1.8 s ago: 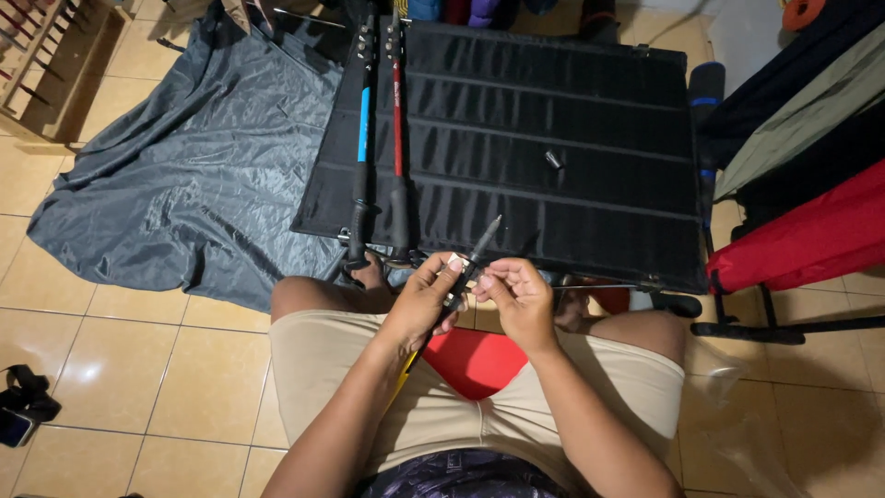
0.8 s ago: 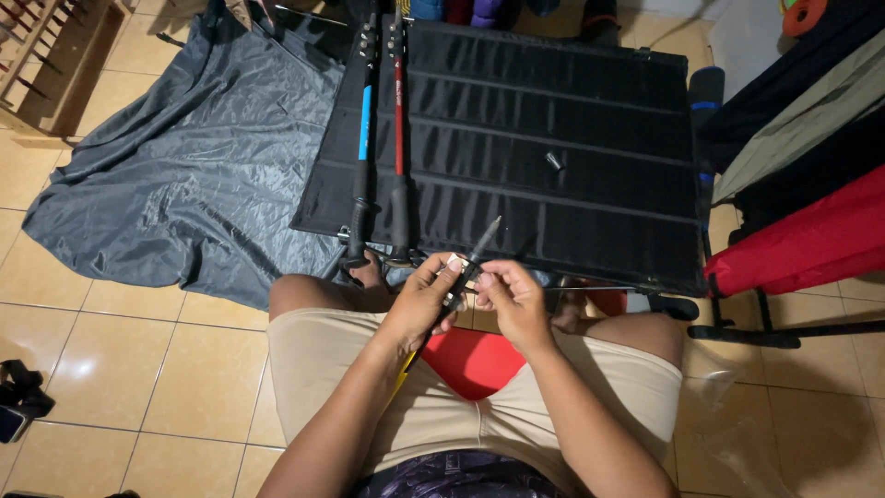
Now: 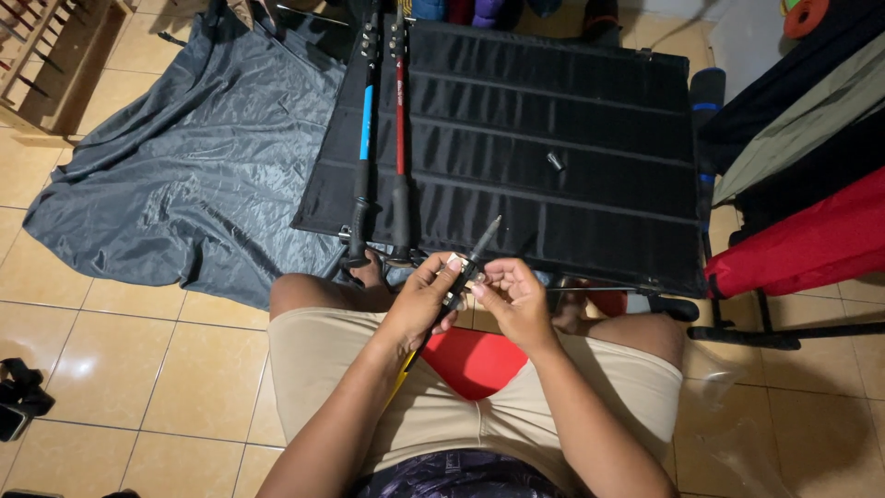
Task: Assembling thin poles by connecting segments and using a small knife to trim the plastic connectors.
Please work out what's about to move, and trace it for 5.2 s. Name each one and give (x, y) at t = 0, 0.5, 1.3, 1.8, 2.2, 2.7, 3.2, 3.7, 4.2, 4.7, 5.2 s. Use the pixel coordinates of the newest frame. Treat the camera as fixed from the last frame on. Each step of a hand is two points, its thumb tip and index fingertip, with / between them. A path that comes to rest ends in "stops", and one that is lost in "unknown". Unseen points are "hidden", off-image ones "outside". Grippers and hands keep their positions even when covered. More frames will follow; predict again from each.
right hand: (473, 289)/(486, 268) (482, 281)/(485, 270) (476, 286)/(484, 273) (473, 291)/(485, 272) (490, 275)/(482, 271) (491, 272)/(482, 277) (489, 273)/(475, 289) (488, 275)/(477, 284) (482, 282)/(481, 276) (476, 288)/(484, 273) (471, 294)/(482, 273)

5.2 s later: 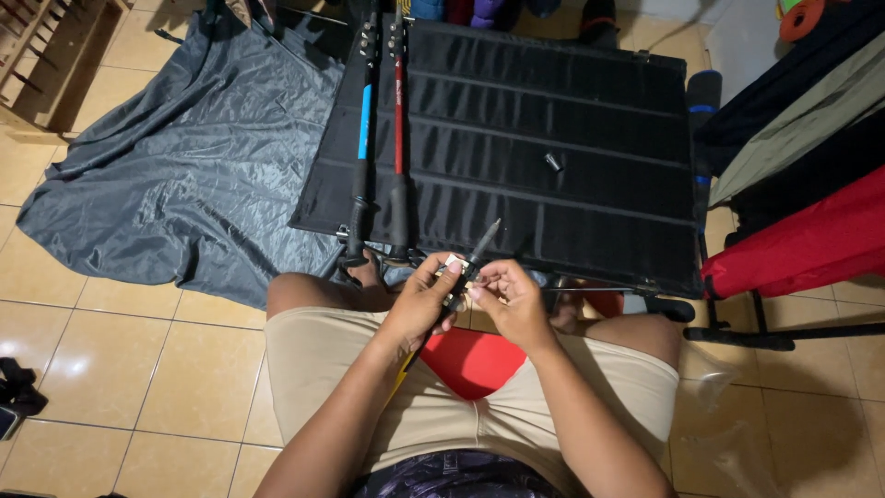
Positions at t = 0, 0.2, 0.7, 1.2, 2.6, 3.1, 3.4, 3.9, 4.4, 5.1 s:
right hand: (470, 294)/(480, 274) (479, 282)/(480, 276) (472, 288)/(482, 274) (470, 291)/(483, 273) (475, 283)/(480, 277) (473, 287)/(482, 273) (482, 274)/(471, 287) (480, 277)/(476, 284) (473, 285)/(479, 278) (472, 284)/(472, 287)

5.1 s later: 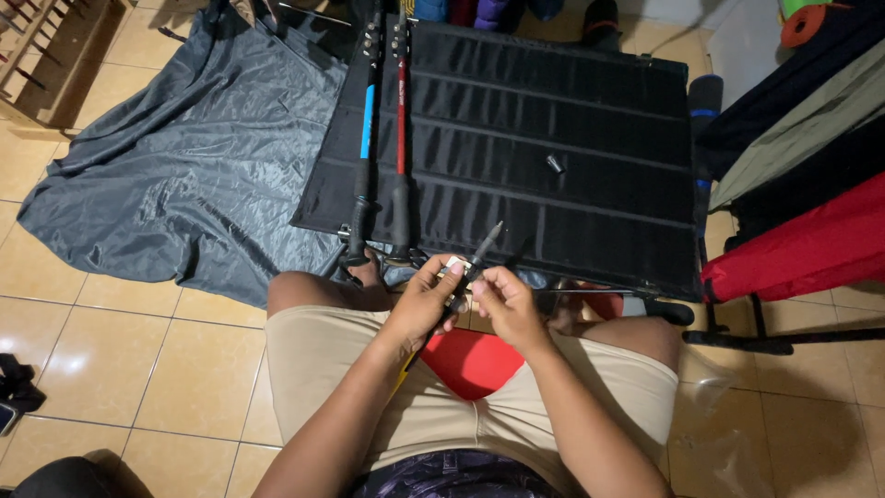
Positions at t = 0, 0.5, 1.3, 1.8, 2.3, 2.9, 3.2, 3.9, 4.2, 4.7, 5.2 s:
yellow and black trekking pole: (441, 320) (443, 320) (444, 323) (468, 332) (450, 324) (446, 323) (449, 322) (449, 324) (448, 324) (460, 327) (474, 337)
left hand: (459, 265)/(467, 263) (463, 264)/(472, 285) (465, 263)/(474, 287) (496, 277)/(502, 315) (474, 272)/(481, 295) (464, 273)/(468, 267) (467, 275)/(473, 269) (467, 275)/(474, 271) (465, 273)/(471, 271) (482, 279)/(486, 307) (496, 290)/(500, 321)
right hand: (474, 284)/(474, 287) (485, 276)/(474, 290) (485, 278)/(475, 288) (520, 285)/(471, 262) (495, 275)/(484, 274) (481, 282)/(484, 286) (491, 277)/(484, 290) (488, 278)/(481, 299) (476, 293)/(483, 287) (502, 288)/(492, 266) (525, 311)/(483, 283)

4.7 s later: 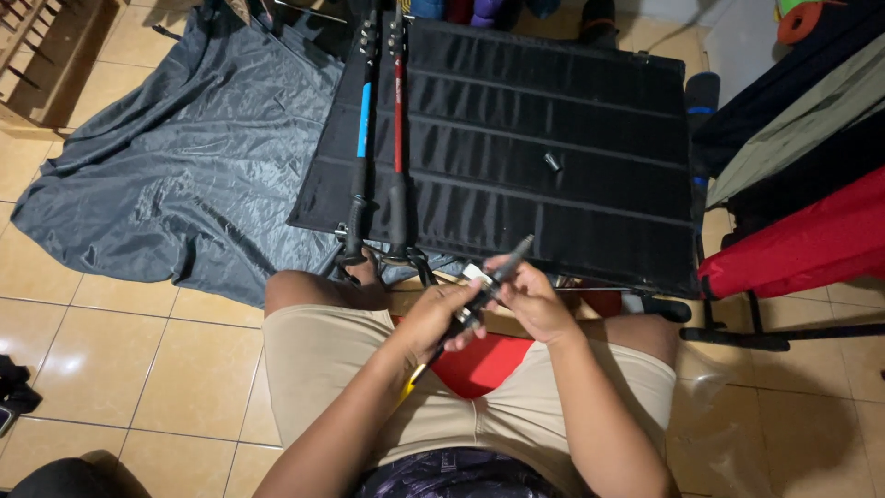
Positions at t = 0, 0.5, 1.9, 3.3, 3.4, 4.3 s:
yellow and black trekking pole: (458, 325) (472, 335) (450, 326) (462, 306) (466, 306) (454, 290)
small black tip cap: (552, 162) (552, 162) (552, 162) (554, 162) (554, 165) (521, 192)
left hand: (480, 277)/(484, 306) (494, 288)/(498, 319) (471, 276)/(480, 290) (477, 277)/(488, 292) (483, 279)/(494, 294) (467, 262)/(479, 278)
right hand: (500, 286)/(490, 264) (523, 309)/(481, 281) (483, 285)/(485, 288) (549, 181)/(557, 177) (542, 178)/(556, 171) (513, 221)/(519, 205)

